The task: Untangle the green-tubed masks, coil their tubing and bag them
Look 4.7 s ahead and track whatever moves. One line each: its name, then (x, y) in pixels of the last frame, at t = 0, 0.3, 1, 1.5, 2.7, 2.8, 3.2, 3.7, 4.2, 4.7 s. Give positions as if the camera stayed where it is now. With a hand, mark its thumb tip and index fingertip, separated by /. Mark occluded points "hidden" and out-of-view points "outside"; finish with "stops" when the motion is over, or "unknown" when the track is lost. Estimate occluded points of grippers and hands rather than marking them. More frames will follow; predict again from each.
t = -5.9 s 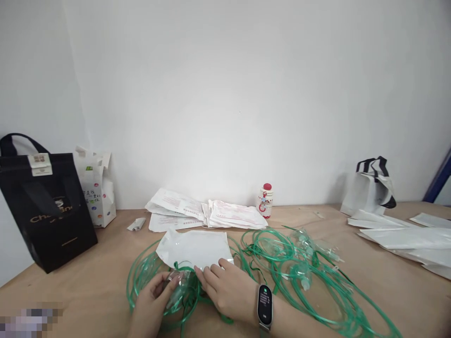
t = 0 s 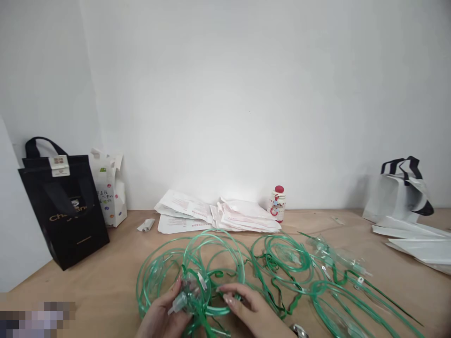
oxygen mask with coiled green tubing: (206, 280) (208, 281) (206, 303) (217, 281) (221, 293) (221, 293) (222, 293) stops
left hand: (186, 279)/(189, 274) (187, 278)/(189, 274) (187, 282)/(191, 275) (187, 279)/(185, 282) (206, 310)/(203, 297) (205, 309)/(201, 303) (203, 307)/(202, 304) (205, 305)/(203, 313) (203, 310)/(206, 315) (203, 311)/(207, 318)
right hand: (226, 301)/(219, 290) (231, 317)/(227, 293) outside (247, 268)/(241, 270) (230, 311)/(225, 311) (228, 313)/(224, 312) (227, 314)/(223, 317) (224, 316)/(227, 324) (223, 320)/(227, 327) (224, 320)/(225, 331)

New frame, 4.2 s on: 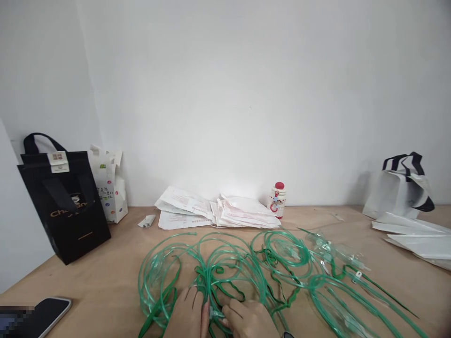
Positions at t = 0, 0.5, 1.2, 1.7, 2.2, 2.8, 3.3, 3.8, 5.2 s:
oxygen mask with coiled green tubing: (225, 286) (225, 287) (227, 267) (230, 272) (220, 278) (237, 270) (243, 267) (249, 264) (257, 257)
white pouch with clear plastic front: (249, 206) (249, 206) (249, 206) (249, 206) (249, 206) (249, 206) (249, 205) (193, 208) (187, 261)
left hand: (204, 303)/(206, 308) (203, 304)/(207, 311) (185, 277)/(190, 266) (203, 286)/(190, 266) (202, 279)/(195, 301) (226, 208)/(228, 209) (236, 199)/(235, 198) (171, 186)/(161, 180) (176, 282)/(177, 295)
right hand: (223, 313)/(226, 319) (224, 313)/(225, 322) (252, 265)/(244, 268) (256, 264)/(259, 284) (245, 267)/(245, 287) (250, 271)/(258, 278) unknown

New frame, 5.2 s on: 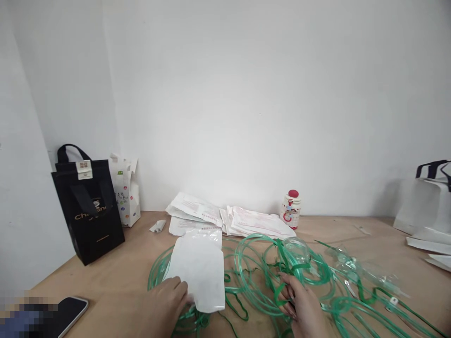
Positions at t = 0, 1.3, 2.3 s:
oxygen mask with coiled green tubing: (271, 272) (274, 271) (247, 285)
white pouch with clear plastic front: (197, 270) (173, 236) (164, 297)
left hand: (186, 292)/(186, 306) (171, 267)/(170, 276) (208, 304)/(209, 319)
right hand: (282, 270)/(295, 291) (282, 266)/(295, 289) (260, 289)/(275, 312)

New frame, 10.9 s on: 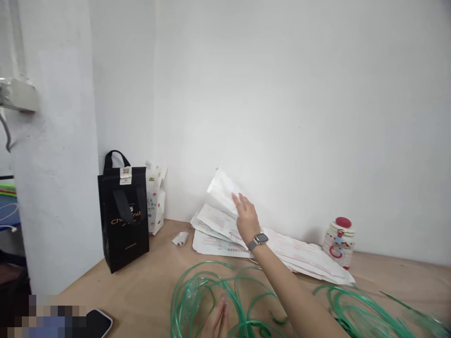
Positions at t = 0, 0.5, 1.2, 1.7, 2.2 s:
white pouch with clear plastic front: (229, 195) (223, 220) (228, 226) stops
right hand: (244, 216)/(233, 197) (223, 239)/(220, 221) outside outside/(358, 318) outside

